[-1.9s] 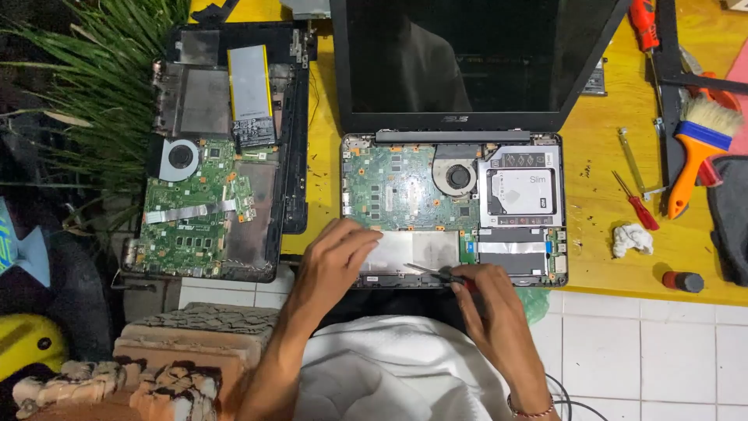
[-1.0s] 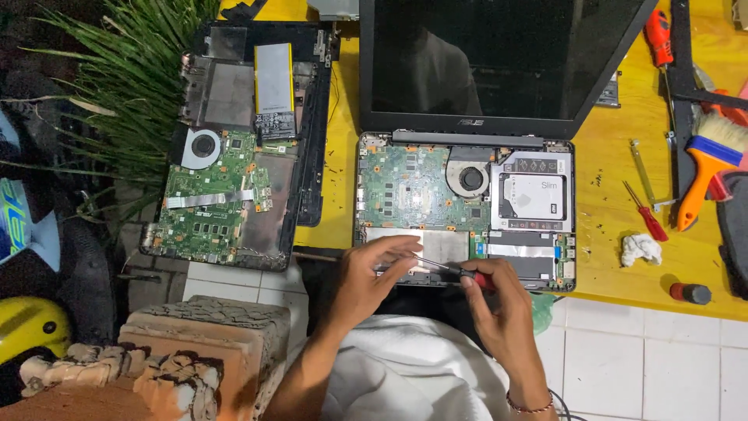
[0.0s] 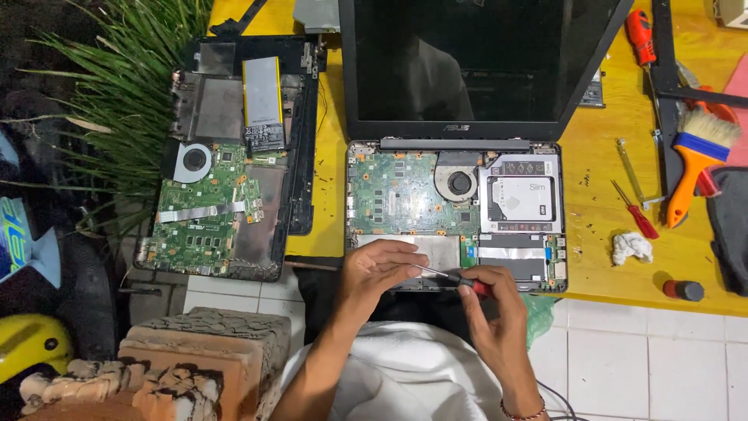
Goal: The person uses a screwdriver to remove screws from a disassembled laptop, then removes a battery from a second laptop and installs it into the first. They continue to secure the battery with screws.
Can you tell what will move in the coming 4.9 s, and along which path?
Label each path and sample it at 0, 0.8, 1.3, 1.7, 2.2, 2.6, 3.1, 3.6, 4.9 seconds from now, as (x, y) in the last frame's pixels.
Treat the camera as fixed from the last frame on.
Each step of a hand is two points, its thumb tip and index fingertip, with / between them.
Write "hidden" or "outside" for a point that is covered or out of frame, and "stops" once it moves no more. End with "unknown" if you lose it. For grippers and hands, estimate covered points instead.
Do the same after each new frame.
red and black handled screwdriver: (453, 278) (511, 238) (497, 233) (485, 229) (498, 226) (487, 250) (466, 271) (466, 294) (556, 260)
left hand: (422, 273)/(418, 252) (458, 260)/(456, 233) (457, 260)/(458, 233) (457, 260)/(451, 243) (456, 259)/(456, 235) (446, 252)/(449, 241) (440, 262)/(453, 263) (447, 269)/(452, 271) (447, 261)/(450, 247)
right hand: (464, 287)/(464, 276) (530, 246)/(524, 232) (516, 247)/(498, 238) (507, 234)/(490, 223) (515, 231)/(504, 221) (494, 260)/(494, 249) (449, 282)/(454, 252) (466, 268)/(457, 265) (556, 264)/(550, 250)

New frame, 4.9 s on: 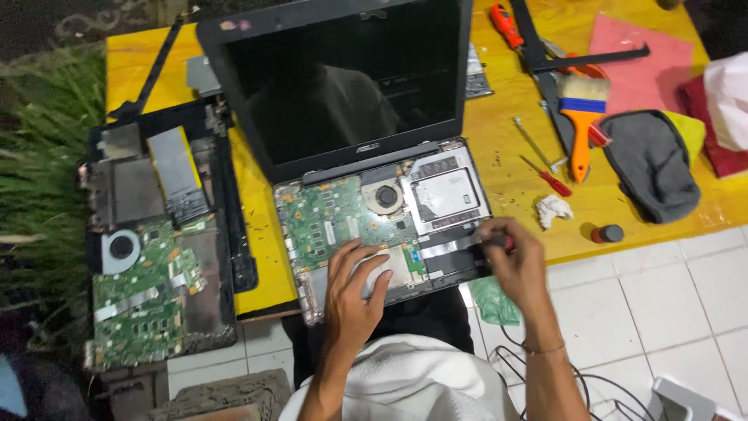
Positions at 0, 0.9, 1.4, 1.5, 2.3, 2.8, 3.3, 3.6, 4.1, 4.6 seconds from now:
red and black handled screwdriver: (489, 240) (499, 213) (518, 156) (513, 160) (518, 154) (504, 154) (509, 150) (535, 152) (432, 223) (404, 255)
left hand: (388, 271)/(389, 257) (391, 262)/(384, 234) (393, 263)/(383, 235) (393, 263)/(384, 235) (393, 262)/(384, 237) (393, 260)/(385, 237) (393, 262)/(385, 237) (391, 261)/(383, 236) (373, 271)/(370, 250) (365, 269)/(365, 266)
right hand: (490, 243)/(481, 232) (511, 221)/(508, 204) (526, 171)/(523, 155) (515, 169)/(515, 160) (523, 162)/(520, 153) (509, 161)/(509, 157) (509, 157)/(513, 164) (508, 157)/(514, 175) (397, 240)/(400, 251) (376, 265)/(377, 278)

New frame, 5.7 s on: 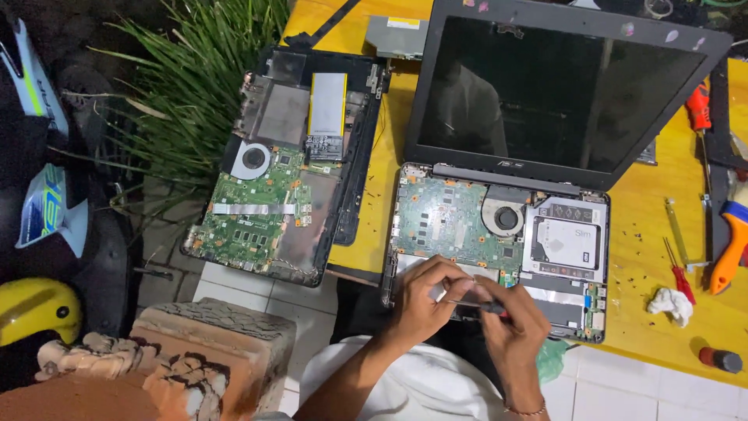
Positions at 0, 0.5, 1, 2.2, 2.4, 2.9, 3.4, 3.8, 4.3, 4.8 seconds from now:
red and black handled screwdriver: (482, 306) (657, 255) (640, 244) (648, 250) (650, 249) (649, 254) (676, 259) (664, 255) (647, 242) (649, 235)
left hand: (471, 280)/(466, 281) (479, 289)/(477, 281) (389, 231)/(385, 217) (391, 185)/(381, 170) (385, 183)/(369, 170) (389, 183)/(379, 185) (413, 193)/(416, 192) (424, 209)/(428, 204) (418, 205)/(427, 198) (426, 209)/(429, 201)
right hand: (479, 302)/(481, 282) (660, 272)/(668, 259) (648, 264)/(656, 248) (655, 247)/(658, 246) (652, 244)/(659, 243) (648, 247)/(658, 242) (677, 270)/(679, 248) (673, 267)/(674, 243) (646, 243)/(647, 232) (649, 244)/(652, 241)

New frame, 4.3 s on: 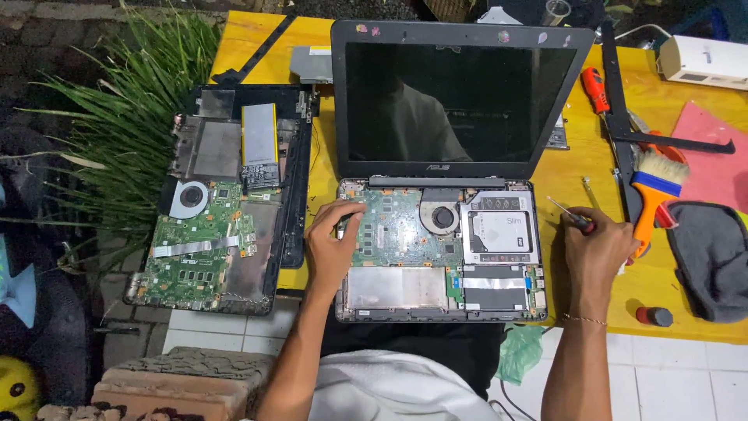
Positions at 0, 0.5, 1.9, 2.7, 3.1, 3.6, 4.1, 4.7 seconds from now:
red and black handled screwdriver: (574, 218) (574, 212) (582, 267) (491, 308) (480, 321) (560, 300) (586, 226) (621, 240)
left hand: (357, 216)/(364, 208) (365, 219)/(367, 211) (323, 224)/(328, 213) (441, 294)/(445, 274) (441, 297)/(446, 292) (362, 256)/(359, 249) (330, 237)/(330, 229) (330, 236)/(329, 223)
right hand: (573, 219)/(572, 209) (575, 219)/(578, 216) (572, 249)/(564, 254) (458, 284)/(451, 289) (453, 295)/(448, 310) (554, 276)/(525, 282) (574, 221)/(580, 214) (622, 221)/(610, 228)

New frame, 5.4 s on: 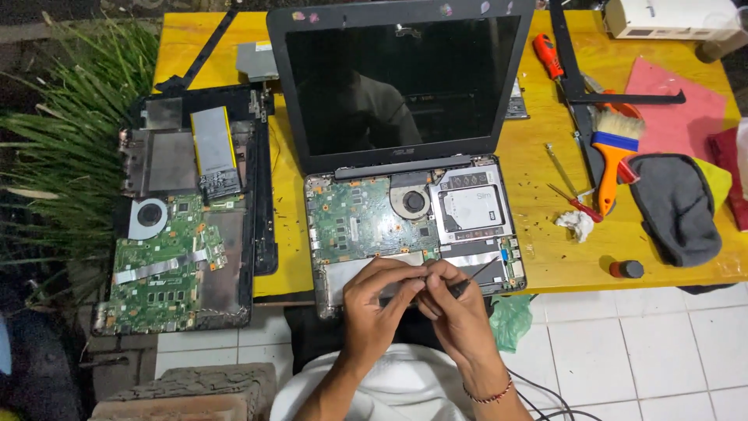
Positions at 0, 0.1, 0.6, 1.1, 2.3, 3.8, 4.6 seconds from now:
red and black handled screwdriver: (466, 282) (465, 286) (413, 302) (415, 300) (477, 252) (442, 237) (442, 239)
left hand: (420, 279)/(424, 270) (421, 280)/(424, 272) (385, 276)/(389, 272) (387, 278)/(390, 278) (421, 270)/(423, 242) (421, 267)/(426, 248) (424, 266)/(428, 247)
right hand: (430, 276)/(427, 285) (429, 279)/(427, 289) (414, 313)/(401, 276) (417, 312)/(405, 282) (479, 257)/(478, 252) (458, 245)/(439, 227) (443, 245)/(429, 220)

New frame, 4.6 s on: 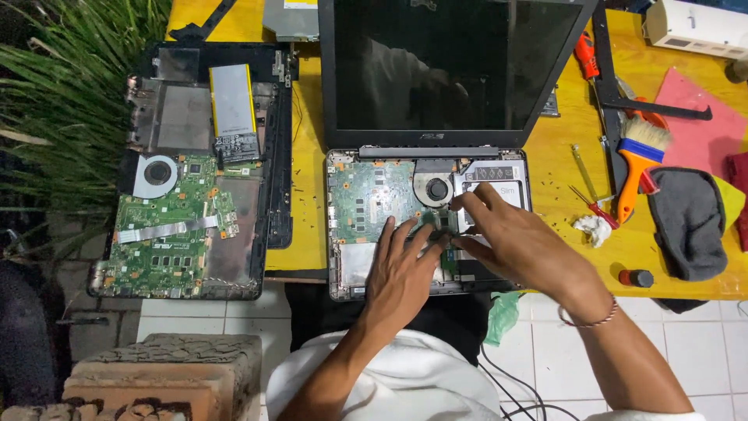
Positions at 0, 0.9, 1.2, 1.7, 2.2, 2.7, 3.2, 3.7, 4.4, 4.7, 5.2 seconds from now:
red and black handled screwdriver: (467, 233) (466, 234) (463, 228) (467, 237) (463, 235) (468, 236) (526, 227) (560, 246) (567, 244) (566, 245) (553, 255)
left hand: (439, 257)/(445, 239) (436, 258)/(445, 240) (437, 258)/(445, 241) (437, 259)/(444, 242) (443, 258)/(449, 235) (439, 259)/(444, 243) (432, 268)/(440, 242) (377, 259)/(371, 226) (350, 227)/(340, 194) (338, 229)/(327, 190) (336, 226)/(325, 190)
right hand: (469, 239)/(456, 212) (472, 235)/(458, 220) (463, 225)/(471, 221) (469, 238)/(459, 217) (475, 240)/(461, 223) (484, 240)/(464, 221) (517, 236)/(540, 225) (549, 251)/(571, 255) (558, 250)/(572, 243) (559, 251)/(571, 245) (539, 242)/(549, 232)

